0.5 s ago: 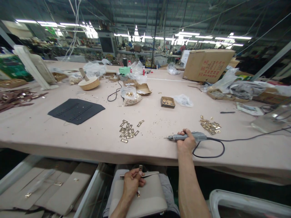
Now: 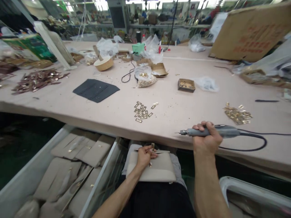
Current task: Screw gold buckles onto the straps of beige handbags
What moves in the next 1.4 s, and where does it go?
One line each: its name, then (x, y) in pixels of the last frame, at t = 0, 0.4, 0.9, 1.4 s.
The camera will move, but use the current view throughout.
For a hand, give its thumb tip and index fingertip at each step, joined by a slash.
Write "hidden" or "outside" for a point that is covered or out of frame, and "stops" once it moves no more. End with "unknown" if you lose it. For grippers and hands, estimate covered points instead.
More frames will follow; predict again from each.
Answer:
gray corded electric screwdriver: (210, 131) (183, 148) (169, 148) hidden
right hand: (206, 126)/(210, 127) (173, 142)/(175, 142) (159, 143)/(161, 144) unknown

